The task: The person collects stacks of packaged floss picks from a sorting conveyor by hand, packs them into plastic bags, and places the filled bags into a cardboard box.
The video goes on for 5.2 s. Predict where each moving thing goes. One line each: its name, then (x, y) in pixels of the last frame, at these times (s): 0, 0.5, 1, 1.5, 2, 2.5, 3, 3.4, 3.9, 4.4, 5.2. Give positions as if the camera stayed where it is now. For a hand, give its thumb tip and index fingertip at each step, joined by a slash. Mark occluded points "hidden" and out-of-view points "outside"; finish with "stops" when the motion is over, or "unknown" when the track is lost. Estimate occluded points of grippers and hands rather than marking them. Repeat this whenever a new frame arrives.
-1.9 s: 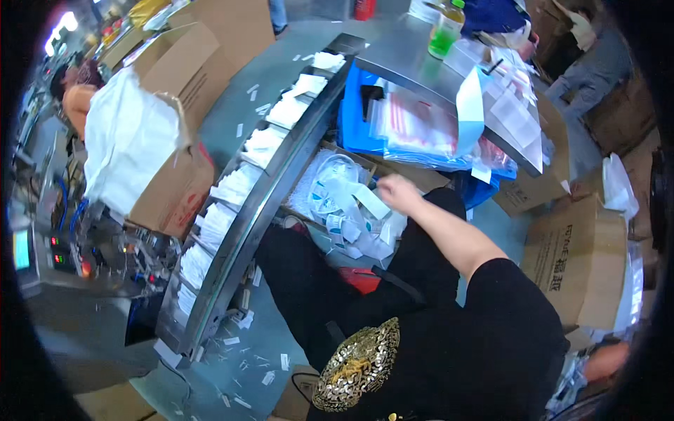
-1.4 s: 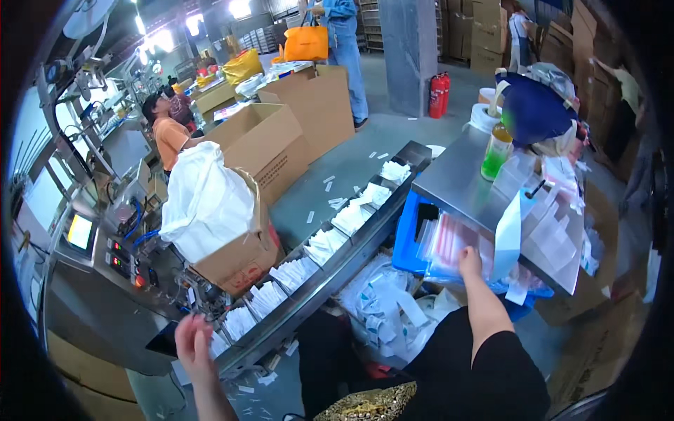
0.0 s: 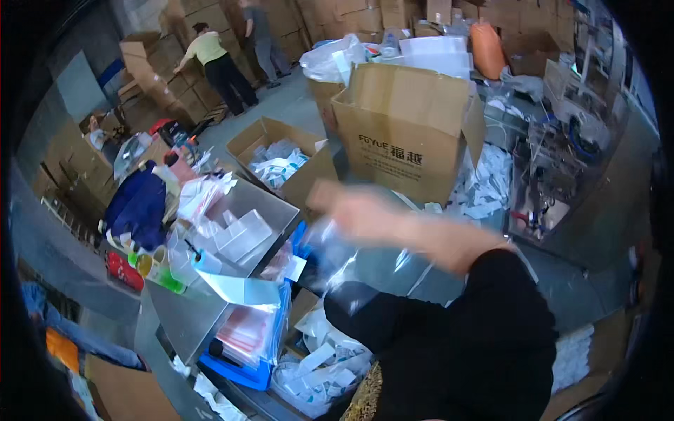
clear plastic zip bag: (329, 253) (338, 312) (346, 359) (353, 394) (305, 393) (292, 398) (270, 397) (302, 378) (294, 377) (290, 380) (297, 373)
few loose white floss pick wrappers: hidden hidden hidden hidden hidden hidden hidden hidden hidden (198, 321) (192, 383)
right hand: (357, 221)/(358, 214) (503, 97)/(506, 104) (424, 116)/(421, 109) (343, 384)/(333, 384) (322, 383)/(320, 379) (314, 397)/(305, 392) (256, 393)/(249, 390) (189, 335)/(186, 333) (186, 328)/(190, 320) (188, 317)/(190, 312) (193, 387)/(183, 381)

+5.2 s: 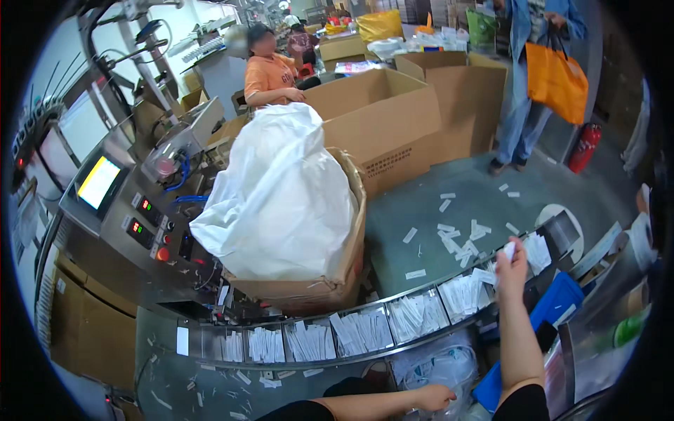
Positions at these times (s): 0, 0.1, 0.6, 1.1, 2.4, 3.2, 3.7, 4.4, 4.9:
clear plastic zip bag: (455, 383) (456, 379) (443, 398) (460, 388) (450, 409) (461, 377) (490, 391) (467, 355) (471, 397)
few loose white floss pick wrappers: (507, 254) (496, 264) (490, 343) (470, 411) outside outside (480, 419) outside (463, 420)
left hand: (447, 401)/(455, 398) (449, 399)/(455, 396) (445, 391)/(452, 391) (456, 410)/(464, 398) (441, 408)/(439, 408) (457, 397)/(455, 388) (476, 412)/(478, 402) (457, 367)/(455, 357) (465, 412)/(471, 400)
right hand: (501, 254)/(510, 238) (489, 266)/(499, 245) (502, 323)/(497, 313) (471, 416)/(484, 406) outside outside/(499, 420) outside/(495, 417) (514, 418)/(526, 409) outside/(497, 406)

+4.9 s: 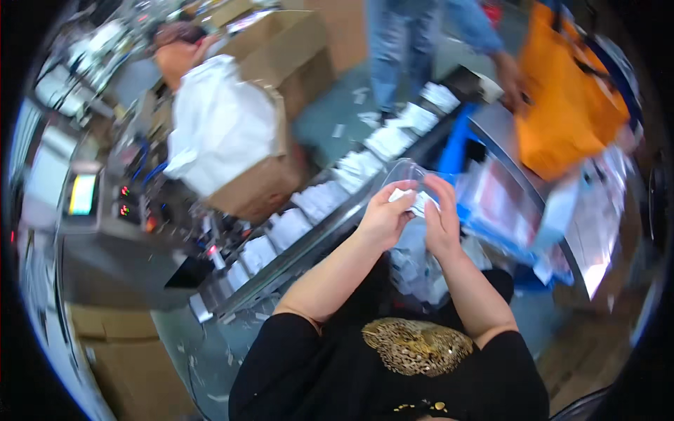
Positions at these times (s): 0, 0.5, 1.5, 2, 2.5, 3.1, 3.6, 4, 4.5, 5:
clear plastic zip bag: (402, 177) (165, 119) (429, 247) (422, 232) (419, 227) (411, 230) (420, 231) (376, 189) (338, 239) (339, 250)
few loose white floss pick wrappers: (412, 202) (178, 116) hidden hidden hidden hidden hidden hidden hidden hidden
large stack of white floss pick packets: (440, 98) (440, 98) (440, 98) (440, 98) (433, 99) (439, 84) (445, 94) (412, 206) (352, 258) (344, 291)
left hand: (406, 191)/(407, 182) (197, 110)/(173, 107) (416, 249)/(425, 237) (417, 252)/(418, 254) (420, 254)/(423, 250) (410, 250)/(415, 249) (417, 230)/(417, 231) (396, 213)/(398, 199) (334, 248)/(350, 238) (336, 281)/(345, 272)
right hand: (427, 205)/(431, 178) (410, 209)/(415, 183) (432, 104)/(438, 94) (433, 94)/(445, 89) (432, 112)/(437, 86) (438, 91)/(457, 74) (451, 96)/(460, 95) (414, 212)/(438, 185) (347, 285)/(368, 236) (333, 309)/(343, 267)

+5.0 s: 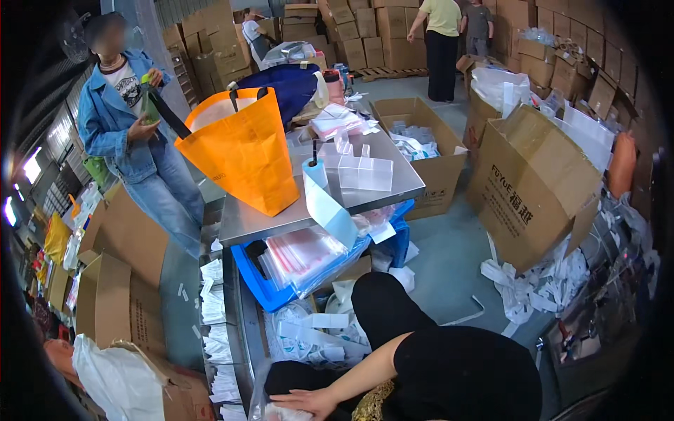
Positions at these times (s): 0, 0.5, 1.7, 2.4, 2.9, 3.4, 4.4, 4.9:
clear plastic zip bag: (254, 396) (264, 401) (265, 400) (267, 397) (267, 394) (262, 354) (332, 370) (347, 353)
large stack of white floss pick packets: (286, 414) (292, 416) outside (278, 418) (278, 417) outside (371, 377) (335, 377)
left hand: (278, 413)/(276, 404) (289, 419)/(283, 412) (282, 418)/(277, 408) (285, 414)/(279, 404) (274, 417)/(272, 398) (285, 368)/(267, 354) (369, 365)/(359, 352) (366, 355)/(348, 336)
right hand: outside/(274, 402) outside/(279, 408) outside/(285, 407) (327, 419)/(279, 395) (321, 417)/(280, 403) (326, 379)/(283, 366) (370, 369)/(363, 370) (371, 343)/(367, 335)

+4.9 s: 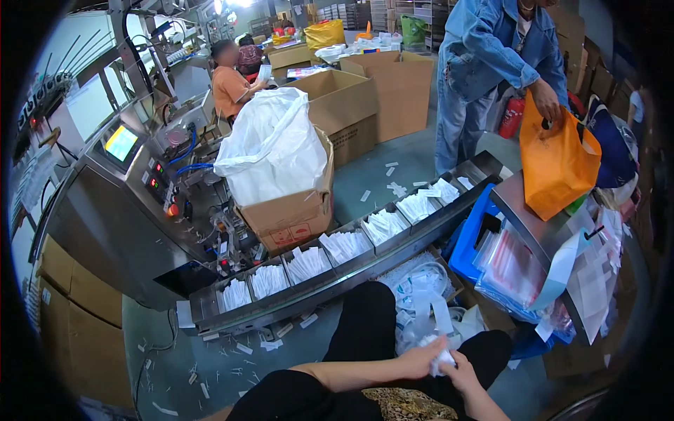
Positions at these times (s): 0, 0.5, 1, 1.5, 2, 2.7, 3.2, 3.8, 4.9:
clear plastic zip bag: (430, 347) (444, 326) (440, 305) (422, 302) (423, 301) (437, 307) (361, 278) (363, 293) (389, 286)
large stack of white floss pick packets: (438, 356) (446, 326) (438, 310) (415, 310) (417, 312) (437, 309) (361, 276) (363, 289) (383, 285)
small stack of white floss pick packets: (465, 183) (465, 183) (465, 183) (461, 192) (462, 187) (439, 233) (392, 319) (363, 333) (400, 290)
left hand: (434, 366)/(451, 343) (443, 317)/(453, 300) (430, 320)/(443, 299) (432, 326)/(442, 306) (431, 329)/(443, 310) (432, 311)/(444, 290) (367, 313)/(395, 284) (366, 351)/(376, 310) (394, 295)/(395, 280)
right hand: (445, 365)/(449, 358) (459, 306)/(461, 312) (464, 185)/(466, 180) (456, 188)/(467, 186) (454, 181)/(453, 188) (438, 233)/(437, 223) (395, 327)/(381, 306) (352, 327)/(345, 316) (402, 288)/(397, 279)

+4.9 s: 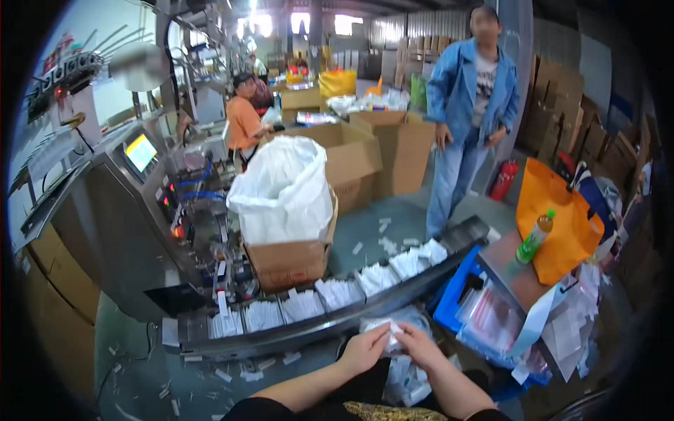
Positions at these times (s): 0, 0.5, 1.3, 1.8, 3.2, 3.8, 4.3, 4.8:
clear plastic zip bag: (383, 333) (383, 348) (379, 339) (383, 337) (375, 344) (392, 345) (382, 352) (386, 357)
large stack of white floss pick packets: (378, 332) (381, 351) (375, 337) (380, 335) (373, 342) (391, 342) (384, 347) (378, 352)
small stack of white floss pick packets: (394, 336) (382, 343) (384, 342) (386, 338) (374, 346) (387, 348) (393, 356) (398, 364)
left hand: (389, 340)/(390, 327) (373, 349)/(378, 328) (376, 355)/(378, 324) (374, 356)/(376, 325) (365, 344)/(369, 321) (384, 352)/(394, 330) (377, 358)/(383, 336) (404, 380)/(413, 349)
right hand: (396, 334)/(390, 327) (387, 343)/(387, 330) (393, 337)/(389, 321) (397, 337)/(394, 326) (387, 328)/(384, 329) (387, 335)/(379, 342) (388, 345)/(386, 342) (410, 367)/(409, 361)

